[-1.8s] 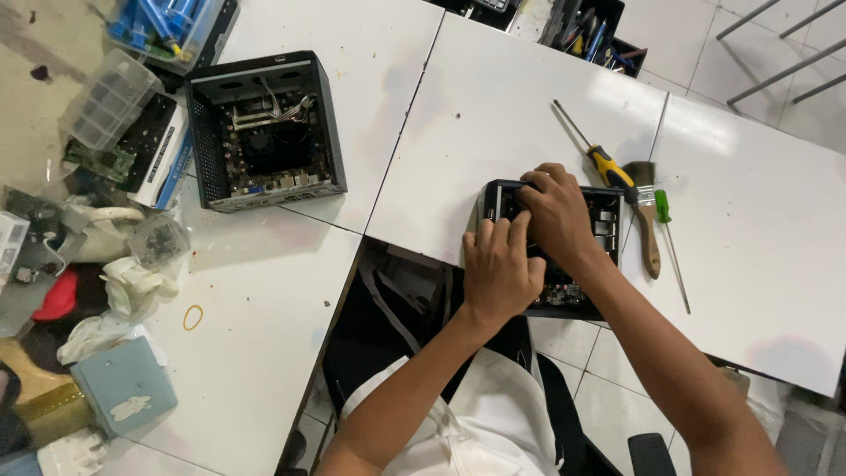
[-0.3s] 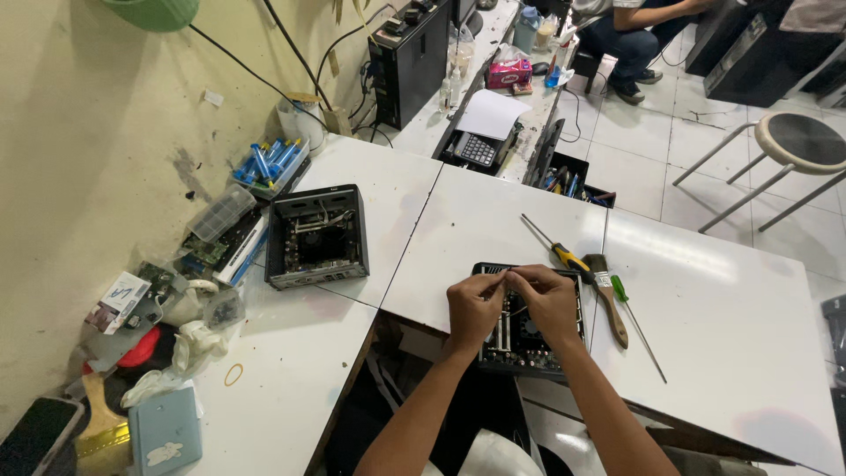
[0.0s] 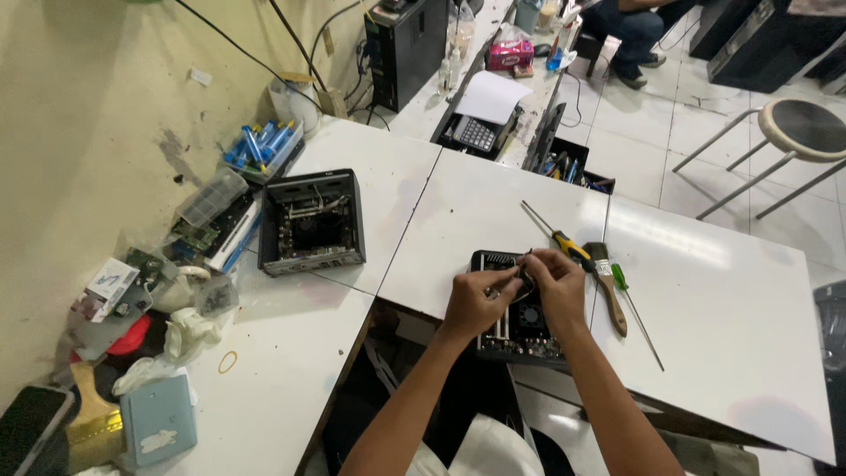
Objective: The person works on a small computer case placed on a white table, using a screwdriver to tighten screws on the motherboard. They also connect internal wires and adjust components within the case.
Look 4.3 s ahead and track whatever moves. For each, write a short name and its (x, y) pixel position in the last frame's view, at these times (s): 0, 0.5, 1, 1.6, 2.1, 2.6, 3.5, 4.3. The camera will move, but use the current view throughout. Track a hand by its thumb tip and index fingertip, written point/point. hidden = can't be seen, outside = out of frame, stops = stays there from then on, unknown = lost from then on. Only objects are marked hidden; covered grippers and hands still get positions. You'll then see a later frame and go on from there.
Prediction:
bundle of thin internal wires: (521, 272) (503, 272) (507, 273) (508, 271) (509, 283) hidden hidden hidden
left hand: (520, 278)/(521, 266) (498, 263)/(501, 255) (497, 268)/(500, 263) (503, 260)/(507, 253) (518, 323)/(515, 317) (521, 326)/(519, 320) (516, 331)/(515, 329) (520, 324)/(518, 324)
right hand: (525, 256)/(524, 252) (507, 265)/(506, 261) (516, 273)/(506, 258) (511, 260)/(508, 254) (501, 262)/(499, 261) (506, 272)/(507, 271) stops

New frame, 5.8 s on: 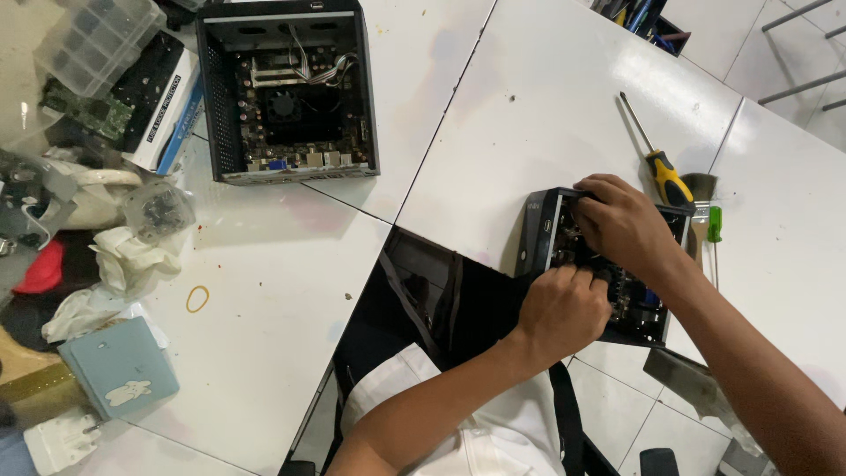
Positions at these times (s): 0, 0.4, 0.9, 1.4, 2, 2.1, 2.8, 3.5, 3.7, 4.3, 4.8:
black open mini computer case: (601, 268) (606, 268) (610, 268) (612, 270) (625, 269) stops
bundle of thin internal wires: hidden hidden hidden (594, 239) (613, 237) (616, 236) (606, 232) (620, 234) (615, 233) (599, 234) (598, 235)
left hand: (596, 294)/(590, 300) (599, 301)/(594, 308) (597, 303)/(594, 309) (578, 190)/(594, 163) (570, 211)/(576, 189) (569, 212)/(571, 196) (564, 229)/(576, 219) (560, 242)/(563, 229) stops
right hand: (573, 213)/(578, 210) (575, 211)/(583, 214) (568, 207)/(579, 209) (587, 211)/(595, 206) (597, 212)/(595, 212) (600, 213)/(597, 213) (587, 217)/(585, 216) (585, 220)/(584, 218) (581, 227)/(582, 221) stops

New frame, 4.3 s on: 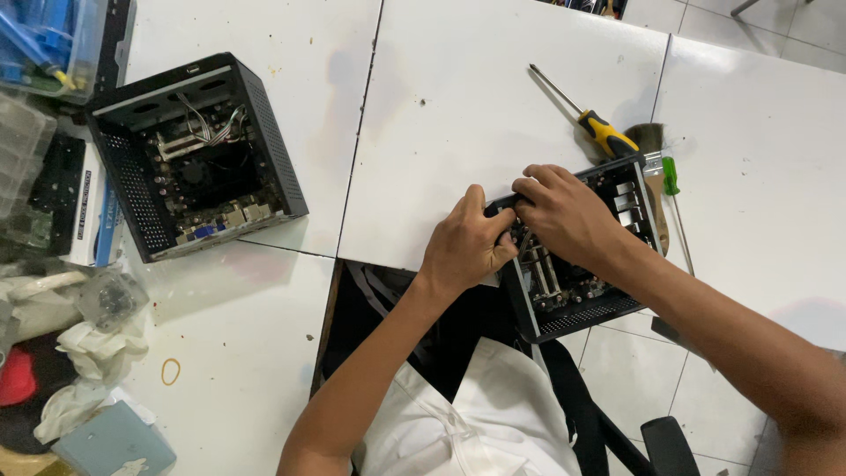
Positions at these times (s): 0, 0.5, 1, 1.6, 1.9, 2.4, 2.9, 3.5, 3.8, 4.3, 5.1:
black open mini computer case: (576, 247) (574, 247) (573, 248) (574, 245) (575, 249) (570, 250) (548, 252) (556, 258) (545, 253) (526, 236) (523, 234)
bundle of thin internal wires: (522, 230) (521, 232) (522, 234) (524, 235) (539, 250) (584, 246) stops
left hand: (509, 237)/(502, 228) (509, 236)/(503, 225) (509, 236)/(504, 225) (508, 236)/(502, 225) (507, 235)/(502, 221) (514, 199)/(513, 198) (502, 185)/(503, 187) (495, 182)/(512, 177) (514, 248)/(527, 221) (529, 241)/(519, 217) (548, 244)/(506, 214)
right hand: (520, 211)/(520, 208) (524, 210)/(523, 208) (528, 207)/(527, 205) (520, 210)/(520, 210) (531, 211)/(529, 201) (595, 176)/(590, 178) (595, 197)/(594, 193) (599, 194)/(599, 192) (643, 186)/(636, 178) (614, 187)/(621, 171) (607, 198)/(617, 175)

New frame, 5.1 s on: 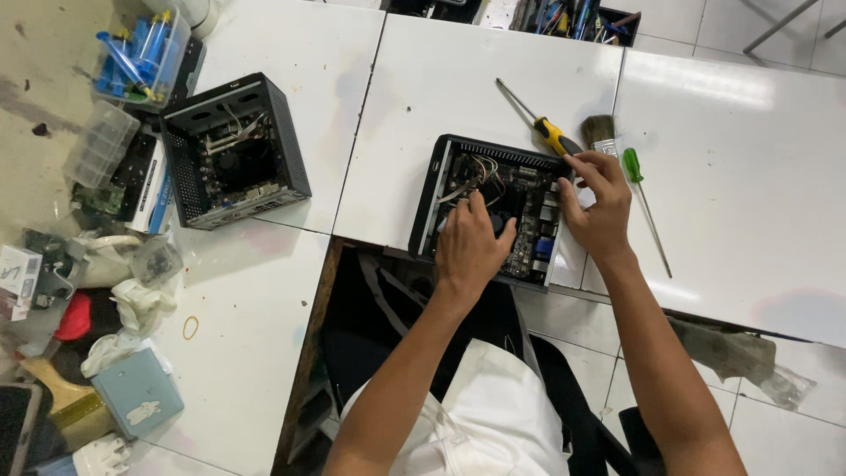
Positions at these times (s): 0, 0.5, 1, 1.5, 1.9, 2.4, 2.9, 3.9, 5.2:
black open mini computer case: (489, 213) (486, 210) (465, 196) (469, 194) (472, 191) (470, 187) (473, 188) (476, 193) (463, 190)
yellow and black screwdriver: (543, 126) (543, 126) (543, 126) (543, 126) (543, 126) (543, 126) (543, 126) (544, 133) (438, 215)
left hand: (513, 222)/(477, 197) (512, 222)/(481, 202) (479, 210)/(466, 176) (449, 166)/(450, 164) (410, 162)/(408, 142) (409, 154)/(411, 130) (422, 148)/(429, 120) (433, 144)/(441, 116) (437, 150)/(426, 131)
right hand: (561, 177)/(566, 155) (563, 177)/(564, 155) (545, 190)/(550, 191) (541, 201)/(559, 227) (542, 200)/(557, 224) (536, 201)/(549, 219) (574, 176)/(556, 202) (559, 165)/(559, 137) (441, 230)/(442, 217)

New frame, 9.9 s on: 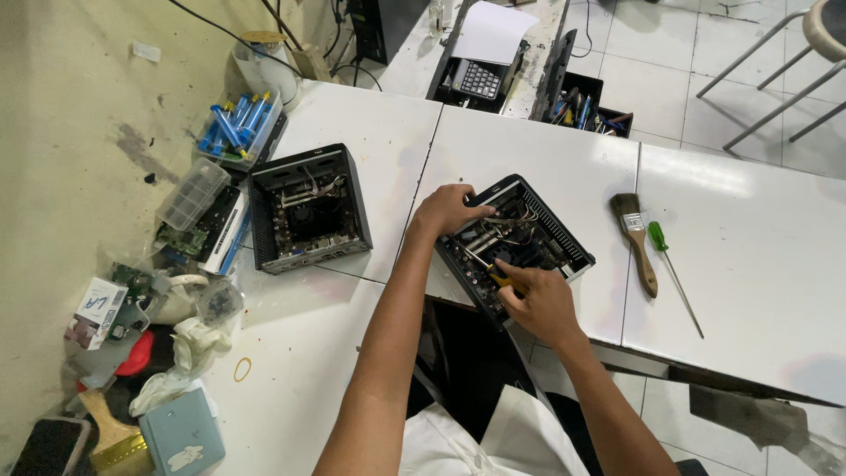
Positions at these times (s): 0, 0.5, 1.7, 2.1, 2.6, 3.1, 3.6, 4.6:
black open mini computer case: (513, 249) (513, 247) (505, 230) (504, 230) (502, 224) stops
yellow and black screwdriver: (493, 271) (493, 270) (490, 264) (491, 270) (495, 264) (494, 252) (495, 256) (499, 259)
left hand: (495, 207)/(474, 204) (496, 208)/(475, 205) (470, 201)/(454, 198) stops
right hand: (507, 287)/(496, 265) (506, 285)/(495, 265) (494, 280)/(494, 263) (495, 293)/(489, 273) (505, 272)/(507, 257) (510, 262)/(499, 256) (507, 264)/(502, 252) (509, 266)/(512, 254)

